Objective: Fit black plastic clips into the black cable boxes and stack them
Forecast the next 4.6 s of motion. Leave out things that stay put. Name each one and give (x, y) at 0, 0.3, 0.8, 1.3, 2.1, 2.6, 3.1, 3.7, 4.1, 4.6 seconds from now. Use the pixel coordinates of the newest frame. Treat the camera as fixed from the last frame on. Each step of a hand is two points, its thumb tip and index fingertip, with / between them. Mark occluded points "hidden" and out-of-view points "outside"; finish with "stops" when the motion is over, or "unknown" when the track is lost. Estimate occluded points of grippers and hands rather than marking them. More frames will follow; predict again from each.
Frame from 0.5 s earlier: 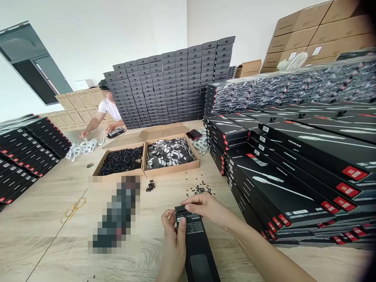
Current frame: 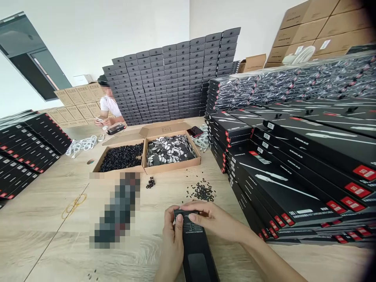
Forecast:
black cable box: (196, 249) (185, 243) (167, 259) (174, 247) (168, 235) (170, 230) (173, 229) (178, 235) stops
left hand: (179, 214)/(180, 210) (157, 209)/(158, 210) (164, 248)/(184, 248) (167, 230)/(188, 235) (170, 221)/(180, 210) (181, 230)/(178, 208) (182, 240)/(184, 220) (181, 236)/(188, 206) (183, 229)/(188, 208) (182, 224)/(185, 205)
right hand: (189, 213)/(179, 209) (187, 235)/(183, 207) (178, 242)/(174, 222) (187, 208)/(180, 203) (182, 201)/(176, 202) (181, 203)/(179, 201) (195, 205)/(194, 218) (188, 206)/(189, 201) (187, 204)/(184, 208) (190, 200)/(186, 206)

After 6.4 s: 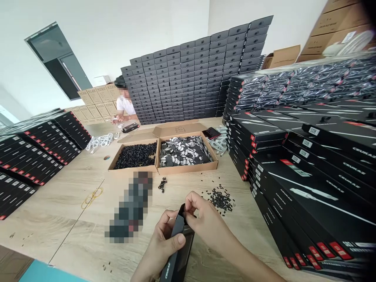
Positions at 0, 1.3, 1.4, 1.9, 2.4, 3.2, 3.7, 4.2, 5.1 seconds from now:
black cable box: (178, 252) (188, 246) (188, 245) (188, 249) (192, 249) (311, 187) (313, 192) stops
black cable box: (132, 205) (132, 205) (132, 205) (132, 205) (132, 205) (132, 205) (131, 202) (197, 240) (192, 236)
left hand: (185, 236)/(181, 215) (198, 244)/(193, 217) (195, 240)/(191, 217) (199, 240)/(194, 216) (203, 246)/(196, 213) (174, 186)/(159, 174) (143, 193)/(126, 187) (182, 224)/(198, 221) (175, 200)/(183, 205)
right hand: (188, 213)/(189, 210) (196, 215)/(196, 219) (196, 215)/(193, 217) (199, 213)/(209, 210) (199, 213)/(206, 214) (318, 226)/(318, 195) (266, 232)/(256, 216) (191, 197)/(194, 193) (199, 229)/(197, 236)

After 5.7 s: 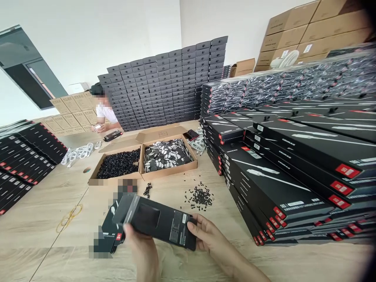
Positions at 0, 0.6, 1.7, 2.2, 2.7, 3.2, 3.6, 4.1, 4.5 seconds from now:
black cable box: (157, 221) (193, 247) (195, 248) (194, 250) (192, 255) (179, 230) (175, 249) (182, 249) (183, 249)
left hand: (119, 225)/(129, 209) (186, 226)/(179, 198) (181, 218)/(178, 212) (179, 219)/(174, 212) (178, 221)/(178, 217) (137, 212)/(138, 223) (169, 225)/(186, 232) (176, 230)/(185, 221) (180, 237)/(188, 219)
right hand: (190, 218)/(186, 216) (186, 193)/(183, 186) (185, 197)/(178, 204) (184, 208)/(178, 208) (187, 211)/(178, 217) (191, 238)/(190, 229) (177, 235)/(172, 208) (187, 209)/(182, 210) (184, 208)/(181, 211)

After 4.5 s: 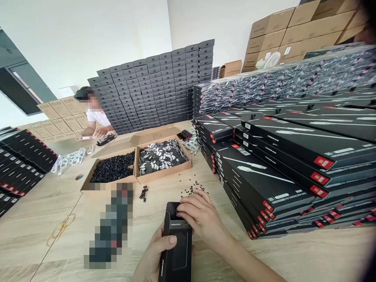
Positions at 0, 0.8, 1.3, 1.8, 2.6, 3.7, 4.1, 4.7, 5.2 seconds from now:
black cable box: (176, 249) (141, 254) (140, 254) (154, 251) (157, 254) (159, 248) (163, 248) (165, 249) (168, 250)
small black plastic clip: hidden hidden (142, 187) (156, 210) (159, 211) (163, 215) (166, 212) hidden hidden
left hand: (176, 237)/(183, 218) (135, 229)/(142, 222) (128, 231)/(135, 217) (150, 231)/(152, 215) (164, 245)/(157, 216) (170, 248)/(157, 218) (175, 255)/(162, 219) (177, 253)/(164, 222) (177, 249)/(166, 222)
right hand: (179, 208)/(176, 212) (168, 193)/(164, 197) (144, 190)/(146, 194) (157, 212)/(154, 209) (163, 213)/(159, 214) (163, 217)/(160, 214) (171, 219)/(168, 223) (170, 216)/(175, 224) (168, 224)/(172, 225)

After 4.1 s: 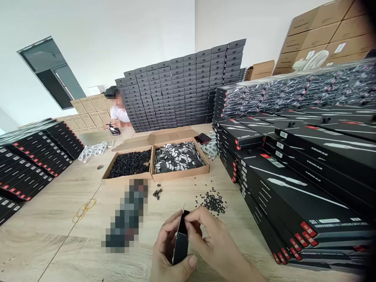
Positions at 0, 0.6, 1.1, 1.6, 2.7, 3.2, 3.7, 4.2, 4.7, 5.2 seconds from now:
black cable box: (180, 249) (182, 251) (184, 252) (188, 255) (293, 179) (291, 175) stops
black cable box: (126, 214) (126, 214) (126, 214) (126, 214) (126, 214) (123, 207) (196, 245) (186, 232) (198, 247) (203, 254)
left hand: (193, 259)/(180, 220) (195, 257)/(181, 223) (195, 253)/(183, 224) (188, 246)/(182, 223) (154, 194)/(139, 189) (138, 199)/(117, 193) unknown
right hand: (190, 221)/(187, 225) (189, 218)/(194, 228) (187, 226)/(191, 228) (184, 223)/(187, 229) (312, 215)/(282, 187) (266, 237)/(249, 222) (183, 203)/(192, 208) (192, 216)/(187, 207) (199, 223)/(194, 207) (201, 212)/(197, 213)

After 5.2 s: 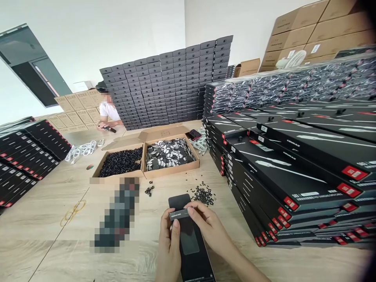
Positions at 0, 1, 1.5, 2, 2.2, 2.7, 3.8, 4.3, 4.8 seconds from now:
black cable box: (191, 244) (194, 241) (150, 236) (141, 236) (148, 237) (152, 238) (158, 240) (151, 232) (187, 236)
left hand: (176, 218)/(174, 209) (188, 225)/(196, 212) (141, 212)/(159, 214) (137, 212)/(153, 211) (143, 209)/(156, 207) (148, 210)/(157, 207) (160, 216)/(162, 203) (138, 210)/(129, 202) (154, 221)/(158, 211)
right hand: (190, 205)/(186, 206) (188, 200)/(187, 205) (180, 194)/(178, 197) (157, 187)/(153, 188) (164, 190)/(155, 185) (168, 192)/(167, 193) (164, 204)/(163, 201) (175, 187)/(174, 190) (188, 190)/(185, 189)

